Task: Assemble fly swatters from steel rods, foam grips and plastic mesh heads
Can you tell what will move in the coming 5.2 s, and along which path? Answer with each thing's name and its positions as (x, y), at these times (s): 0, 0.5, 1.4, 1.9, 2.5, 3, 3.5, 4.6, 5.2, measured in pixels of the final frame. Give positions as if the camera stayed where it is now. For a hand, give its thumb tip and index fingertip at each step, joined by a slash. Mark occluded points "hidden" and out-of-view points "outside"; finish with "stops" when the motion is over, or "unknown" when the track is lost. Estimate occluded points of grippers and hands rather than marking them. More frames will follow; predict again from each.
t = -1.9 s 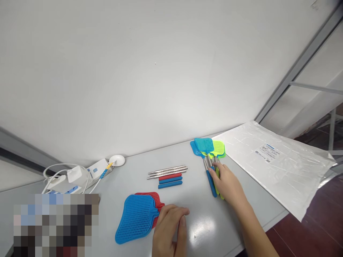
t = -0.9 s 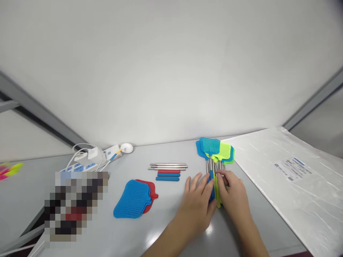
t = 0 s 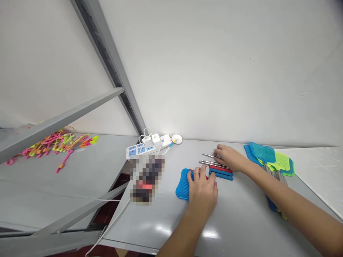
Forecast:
steel telescopic rod: (211, 156) (306, 178) (267, 199) (262, 215) (274, 221) (234, 215) (232, 214) (222, 200) (174, 185)
blue foam grip: (222, 176) (227, 180) (226, 207) (229, 206) (210, 211) (191, 216) (194, 219) (204, 216) (171, 206)
left hand: (213, 182)/(215, 177) (215, 186)/(222, 183) (233, 213)/(234, 202) (233, 212)/(238, 208) (245, 244)/(251, 229) (169, 194)/(185, 192) (168, 203)/(182, 199) (205, 226)/(208, 235) (172, 208)/(176, 214)
right hand: (217, 157)/(215, 158) (302, 176)/(313, 178) (269, 205)/(269, 201) (262, 223)/(265, 229) (262, 231)/(259, 227) (226, 220)/(227, 226) (218, 219)/(219, 223) (229, 201)/(220, 204) (189, 199)/(194, 173)

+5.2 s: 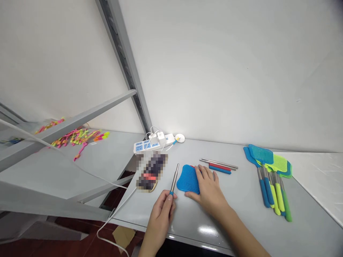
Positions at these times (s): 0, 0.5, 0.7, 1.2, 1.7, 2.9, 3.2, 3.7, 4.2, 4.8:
steel telescopic rod: (175, 178) (177, 179) (180, 181) (227, 181) (222, 187) outside outside outside outside outside
blue foam grip: (171, 193) (172, 195) (183, 193) (209, 190) (208, 192) hidden hidden hidden outside outside
blue mesh swatter head: (188, 179) (191, 176) (215, 175) (261, 174) (260, 172) outside outside hidden hidden hidden
left hand: (173, 194)/(176, 201) (174, 195)/(177, 203) (176, 195)/(179, 203) (215, 190)/(212, 199) (213, 192)/(212, 197) outside outside outside outside outside
right hand: (188, 191)/(194, 168) (188, 188)/(194, 164) (210, 182)/(224, 162) (264, 171)/(261, 168) (268, 171)/(264, 171) outside outside outside outside outside

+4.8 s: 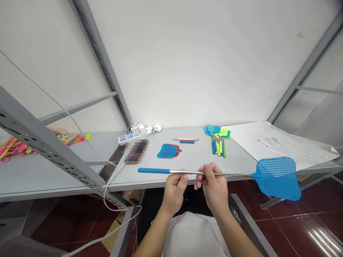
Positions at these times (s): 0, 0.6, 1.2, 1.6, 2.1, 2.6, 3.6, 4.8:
steel telescopic rod: (206, 173) (196, 167) (227, 166) (209, 161) (193, 160) (196, 164) (205, 170) (227, 134)
blue foam grip: (154, 171) (98, 176) (138, 175) (124, 169) (104, 167) (121, 166) (155, 171) (222, 149)
blue mesh swatter head: (278, 178) (294, 160) (325, 151) (338, 145) (315, 146) (286, 157) (266, 168) (231, 114)
left hand: (184, 173)/(183, 189) (135, 165)/(134, 180) (166, 165)/(163, 180) (152, 161)/(151, 176) (133, 160)/(135, 171) (147, 159)/(154, 171) (141, 167)/(152, 170) (193, 159)/(198, 154)
right hand: (206, 165)/(205, 175) (253, 150)/(251, 161) (218, 157)/(211, 165) (239, 150)/(230, 158) (260, 150)/(244, 155) (257, 151)/(236, 146) (256, 164)/(249, 148) (219, 140)/(219, 144)

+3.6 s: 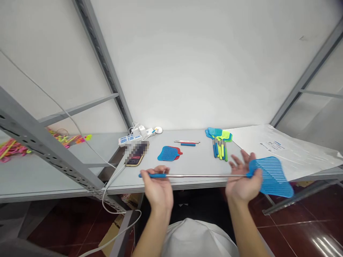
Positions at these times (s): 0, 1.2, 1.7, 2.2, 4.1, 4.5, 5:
steel telescopic rod: (206, 176) (229, 137) (218, 138) (213, 136) hidden hidden hidden
blue foam grip: (154, 176) (223, 153) (220, 149) (215, 147) hidden hidden hidden
blue mesh swatter head: (271, 176) (240, 125) (219, 132) stops
steel telescopic rod: (187, 141) (187, 141) (187, 141) (187, 141) (224, 147) (200, 140) (191, 140)
blue foam grip: (188, 145) (188, 145) (188, 145) (188, 145) (188, 154) (165, 159) (170, 158)
left hand: (140, 171)/(151, 174) (194, 163)/(199, 158) unknown
right hand: (260, 170)/(252, 154) (221, 143)/(221, 147) (218, 140)/(219, 142) (212, 137)/(214, 137) (221, 143)/(222, 143) (197, 136)/(196, 134) (187, 137)/(185, 137)

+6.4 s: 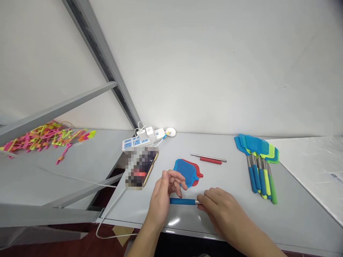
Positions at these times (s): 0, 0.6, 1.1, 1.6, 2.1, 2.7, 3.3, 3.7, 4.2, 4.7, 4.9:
steel telescopic rod: (198, 202) (172, 185) (167, 188) (176, 200) (219, 255) outside outside outside (280, 256) outside outside
blue foam grip: (182, 201) (164, 199) (161, 206) (170, 219) outside outside outside outside outside outside outside
blue mesh swatter head: (185, 171) (179, 173) (180, 174) (203, 166) (293, 240) outside outside outside outside outside outside
left hand: (166, 171)/(184, 180) (165, 201)/(169, 203) (161, 206)/(166, 204) (168, 223)/(176, 218) outside outside outside outside outside (209, 256)/outside outside
right hand: (203, 202)/(201, 210) (178, 187)/(178, 163) (179, 185)/(180, 160) (210, 173)/(210, 170) outside outside outside outside (308, 246)/outside (235, 250)/outside (236, 252)/outside

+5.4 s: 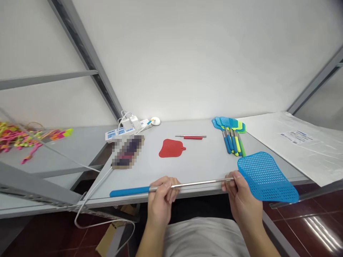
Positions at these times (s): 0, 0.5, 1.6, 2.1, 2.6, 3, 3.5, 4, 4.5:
steel telescopic rod: (193, 183) (215, 187) (239, 185) (236, 180) (235, 180) (236, 179) (235, 179) (248, 186) (218, 175)
blue foam grip: (130, 191) (151, 188) (141, 190) (125, 187) (119, 188) (121, 186) (126, 181) (148, 183) (131, 178)
blue mesh swatter head: (266, 178) (301, 189) hidden hidden hidden outside outside (334, 168) (316, 169)
left hand: (169, 178)/(165, 199) (184, 177)/(182, 198) (175, 176)/(178, 199) (161, 174)/(159, 197) (154, 173)/(151, 196) (154, 171)/(152, 194) (155, 167)/(159, 188) (181, 172)/(190, 191) (166, 170)/(174, 180)
right hand: (234, 169)/(237, 182) (206, 180)/(212, 200) (232, 174)/(239, 195) (253, 168)/(263, 190) (269, 165)/(279, 188) (272, 164)/(281, 188) (264, 166)/(263, 185) (243, 177)/(224, 179) (264, 159)/(249, 155)

